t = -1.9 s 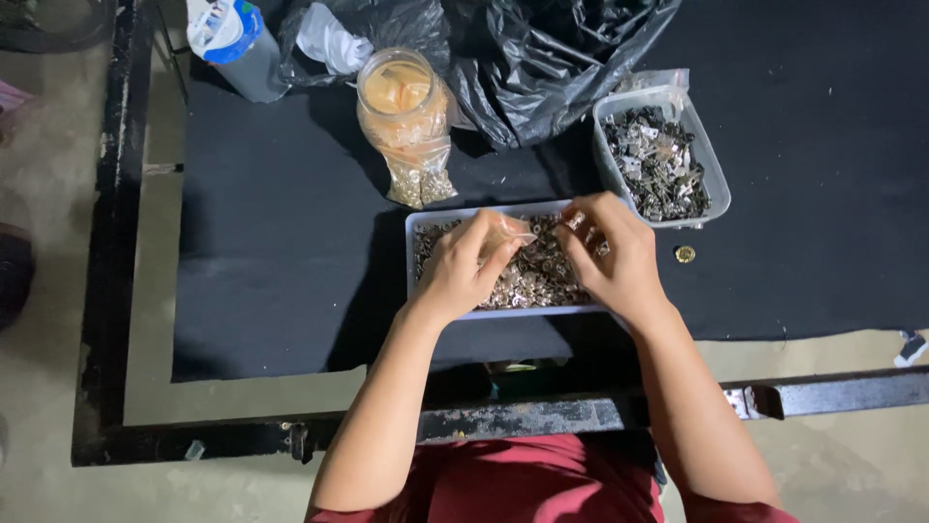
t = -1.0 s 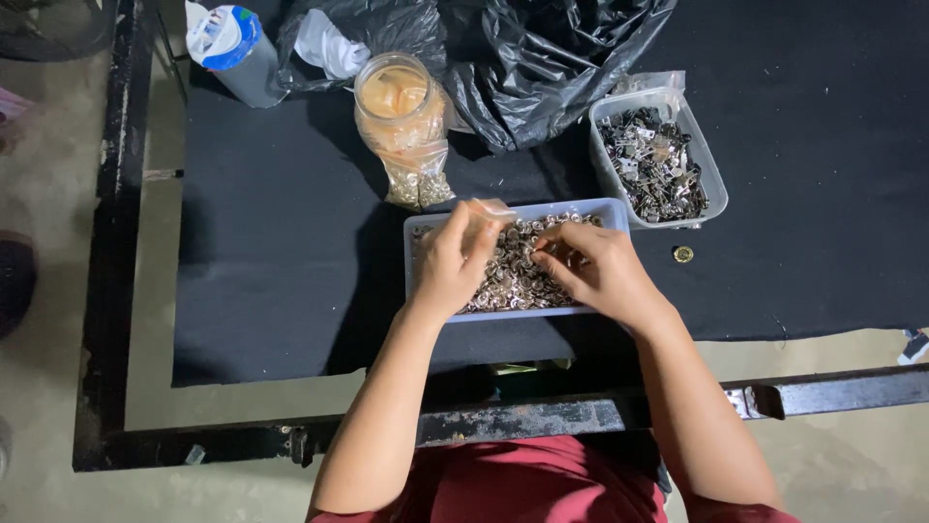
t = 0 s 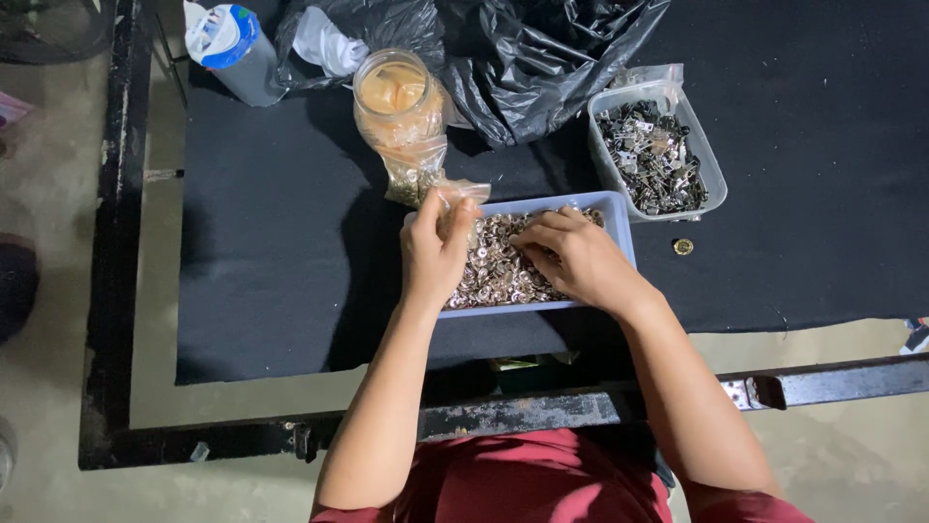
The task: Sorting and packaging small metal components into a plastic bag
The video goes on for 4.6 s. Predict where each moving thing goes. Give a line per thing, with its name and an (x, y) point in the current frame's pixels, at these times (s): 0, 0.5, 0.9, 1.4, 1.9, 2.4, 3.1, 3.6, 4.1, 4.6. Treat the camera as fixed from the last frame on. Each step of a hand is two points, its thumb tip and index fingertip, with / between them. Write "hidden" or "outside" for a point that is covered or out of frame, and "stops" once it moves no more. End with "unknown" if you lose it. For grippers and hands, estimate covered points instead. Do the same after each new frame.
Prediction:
small clear plastic zip bag: (459, 205) (510, 234) (512, 250) (496, 236) (483, 222) (485, 221) (499, 251) (502, 251) (493, 230) (495, 233)
left hand: (469, 202)/(468, 210) (514, 243)/(516, 238) (532, 261)/(527, 243) (510, 241)/(509, 222) (497, 217)/(489, 200) (501, 221)/(491, 207) (538, 276)/(513, 238) (524, 267)/(517, 237) (507, 230)/(503, 209) (508, 232)/(507, 210)
right hand: (525, 254)/(515, 245) (540, 237)/(538, 232) (538, 242)/(538, 242) (537, 242)/(534, 213) (524, 249)/(516, 232) (526, 253)/(525, 242) (532, 240)/(529, 236) (539, 238)/(550, 227) (517, 275)/(511, 257) (531, 249)/(520, 239)

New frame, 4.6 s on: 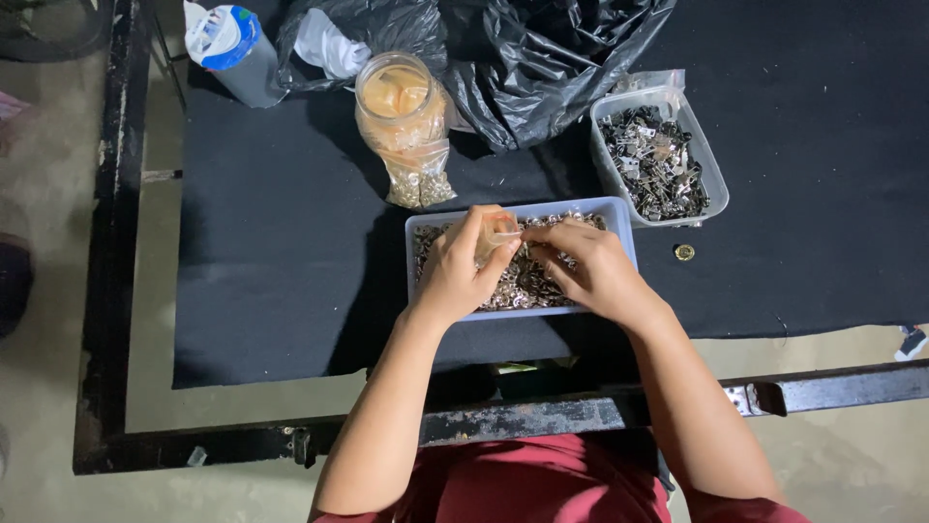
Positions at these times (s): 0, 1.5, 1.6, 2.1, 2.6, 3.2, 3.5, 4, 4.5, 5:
small clear plastic zip bag: (498, 238) (503, 242) (494, 237) (462, 222) (438, 214) (475, 230) (476, 231) (490, 242) stops
left hand: (512, 238)/(510, 215) (520, 244)/(517, 216) (509, 238)/(506, 212) (473, 215)/(473, 212) (454, 198)/(457, 193) (498, 223)/(496, 213) (499, 232)/(491, 220) (514, 248)/(507, 227) stops
right hand: (534, 255)/(523, 245) (570, 243)/(544, 234) (559, 251)/(540, 236) (534, 274)/(527, 259) (522, 278)/(518, 268) (503, 261)/(499, 243) (506, 265)/(503, 254) (533, 268)/(523, 251) (532, 265)/(519, 265) (514, 273)/(517, 265)

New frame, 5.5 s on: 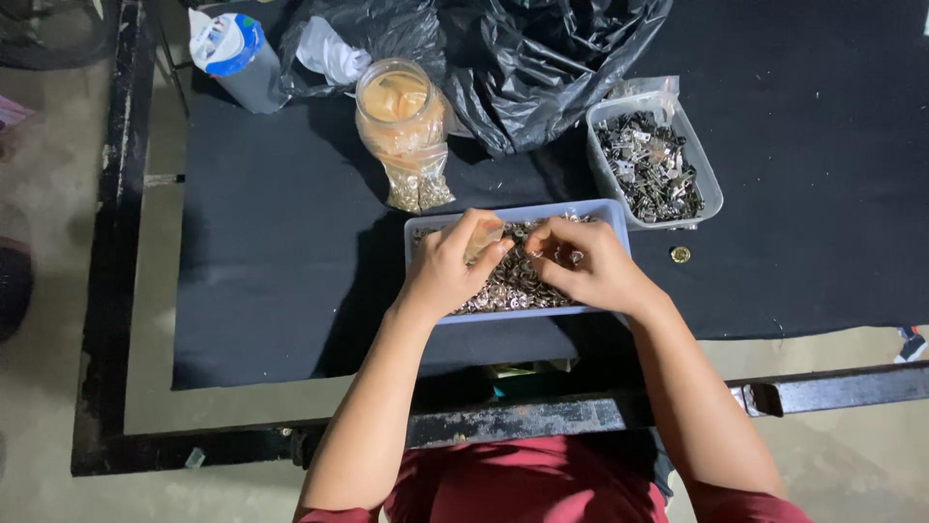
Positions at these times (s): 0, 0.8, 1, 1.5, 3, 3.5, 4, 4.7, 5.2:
left hand: (507, 243)/(499, 226) (507, 243)/(499, 225) (507, 242)/(499, 223) (499, 236)/(494, 218) (506, 239)/(497, 222) (520, 260)/(521, 235) (520, 263)/(517, 236) (507, 236)/(497, 217) (504, 238)/(495, 223)
right hand: (533, 263)/(532, 252) (521, 267)/(526, 258) (521, 260)/(522, 257) (508, 301)/(508, 266) (533, 247)/(534, 256) (525, 248)/(526, 257) (519, 245)/(511, 246) (515, 277)/(508, 260) (522, 247)/(520, 248)

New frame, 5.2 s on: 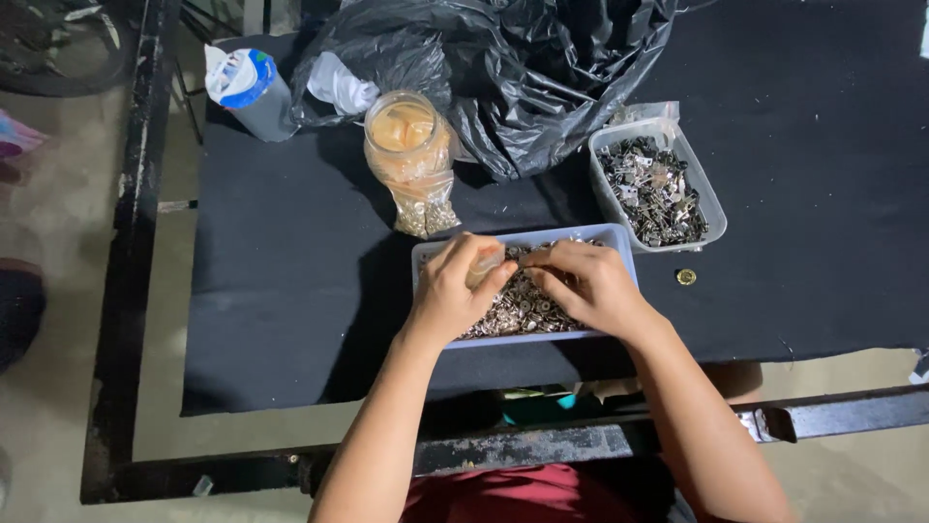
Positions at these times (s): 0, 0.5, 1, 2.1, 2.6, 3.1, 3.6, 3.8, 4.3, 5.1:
small clear plastic zip bag: (485, 264) (485, 266) (487, 264) (496, 274) (502, 274) (502, 278) (511, 273) (523, 272) (616, 248) (559, 269)
left hand: (510, 266)/(501, 251) (516, 268)/(502, 255) (515, 268)/(502, 253) (515, 280)/(514, 252) (521, 283)/(521, 256) (520, 292)/(526, 257) (535, 299)/(515, 224) (533, 301)/(511, 218) (525, 275)/(510, 288) (522, 286)/(530, 271)
right hand: (529, 274)/(526, 276) (554, 270)/(593, 266) (538, 286)/(535, 266) (536, 291)/(530, 277) (547, 263)/(558, 256) (517, 281)/(517, 272) (514, 311)/(516, 219) (531, 291)/(519, 238) (615, 253)/(619, 171) (561, 275)/(560, 257)

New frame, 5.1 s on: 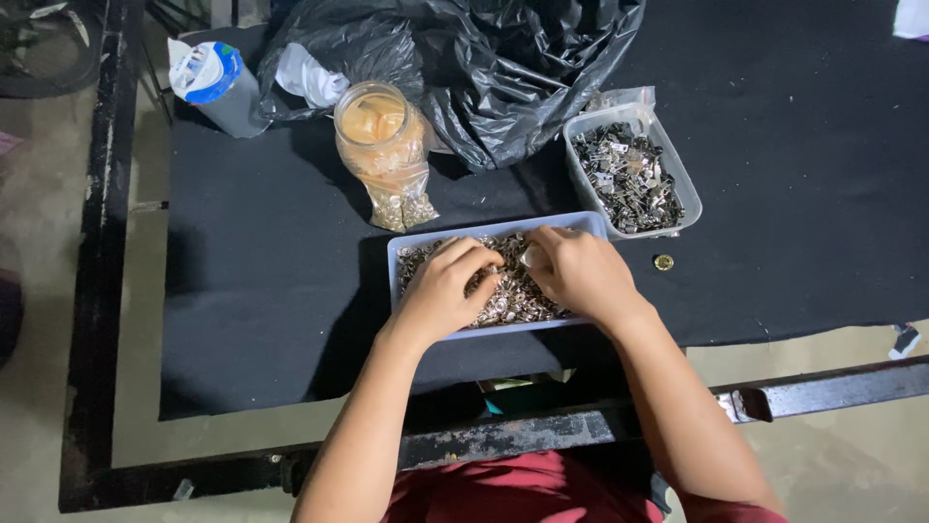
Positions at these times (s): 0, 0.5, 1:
small clear plastic zip bag: (534, 257) (590, 255) (590, 249)
left hand: (496, 276)/(504, 261) (542, 315)/(540, 285) (543, 301)/(545, 280)
right hand: (537, 263)/(535, 246) (561, 260)/(589, 220) (559, 242)/(593, 211)

